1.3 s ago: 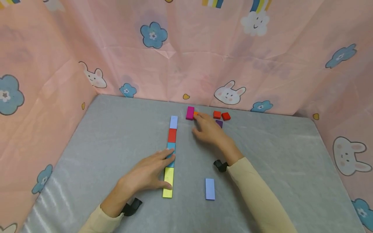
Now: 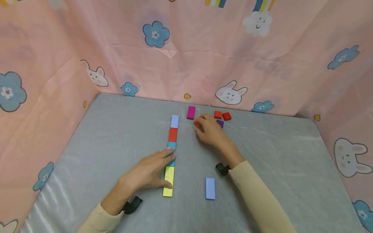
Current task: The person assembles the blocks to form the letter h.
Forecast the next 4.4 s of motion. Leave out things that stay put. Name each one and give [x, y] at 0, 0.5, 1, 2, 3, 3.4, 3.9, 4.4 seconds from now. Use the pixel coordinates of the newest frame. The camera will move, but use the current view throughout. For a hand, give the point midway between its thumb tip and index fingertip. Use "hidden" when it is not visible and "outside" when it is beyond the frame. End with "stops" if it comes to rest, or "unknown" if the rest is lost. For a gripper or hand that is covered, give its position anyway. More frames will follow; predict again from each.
orange rectangular block: [198, 124] [199, 123] [200, 124] [200, 126] [203, 140] [206, 154] [210, 162] [210, 167]
right hand: [200, 127] [203, 124] [203, 125] [202, 126] [206, 140] [209, 153] [213, 163] [213, 167]

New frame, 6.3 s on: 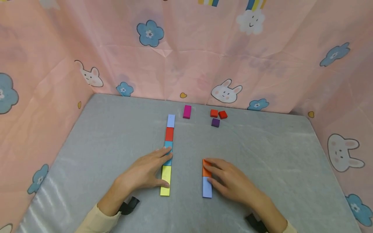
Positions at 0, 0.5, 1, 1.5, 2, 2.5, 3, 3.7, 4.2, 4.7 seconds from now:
small purple block: [216, 122] [216, 122] [216, 122] [216, 122] [216, 122] [215, 123] [215, 126] [214, 127] [210, 130] [204, 140]
right hand: [210, 172] [210, 169] [214, 151] [215, 134] [217, 126] [218, 124] [219, 125] [218, 127] [214, 131] [208, 141]

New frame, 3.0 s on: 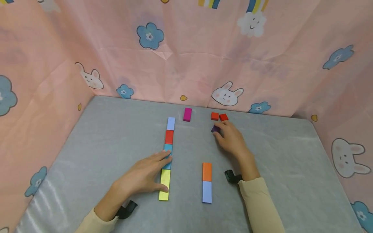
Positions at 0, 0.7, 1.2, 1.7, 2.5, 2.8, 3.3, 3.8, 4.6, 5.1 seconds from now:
small purple block: [216, 129] [214, 130] [211, 133] [204, 144] [207, 154] [207, 157] stops
right hand: [219, 128] [219, 130] [215, 134] [208, 144] [210, 153] [211, 156] [211, 157] [214, 158] [213, 160] [214, 162]

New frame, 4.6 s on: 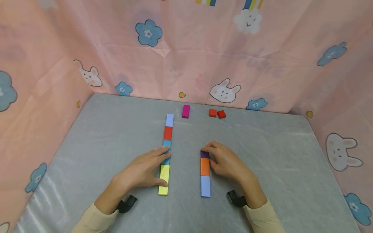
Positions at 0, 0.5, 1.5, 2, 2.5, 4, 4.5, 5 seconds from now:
left hand: [174, 168] [174, 168] [174, 168] [174, 168] [174, 168] [184, 131] [189, 119] [192, 113]
right hand: [211, 155] [212, 157] [206, 174] stops

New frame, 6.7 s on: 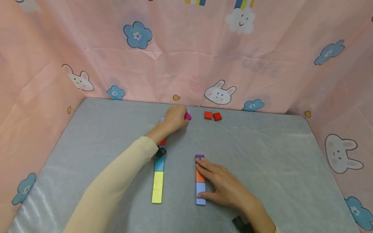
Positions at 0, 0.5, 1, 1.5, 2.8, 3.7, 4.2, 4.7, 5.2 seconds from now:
magenta rectangular block: [186, 116] [188, 122] [181, 132] [178, 143] [177, 148] stops
left hand: [191, 120] [195, 123] [190, 133] [188, 143] [186, 147] stops

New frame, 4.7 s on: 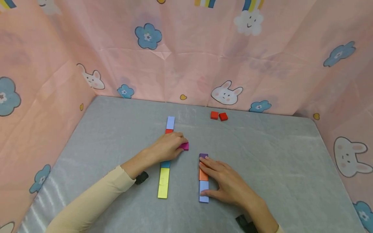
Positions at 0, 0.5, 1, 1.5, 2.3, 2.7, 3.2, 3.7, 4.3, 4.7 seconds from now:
left hand: [192, 147] [191, 147] [191, 145] [196, 132] [197, 149] [196, 148] [196, 146] [198, 134] [213, 119] [217, 118]

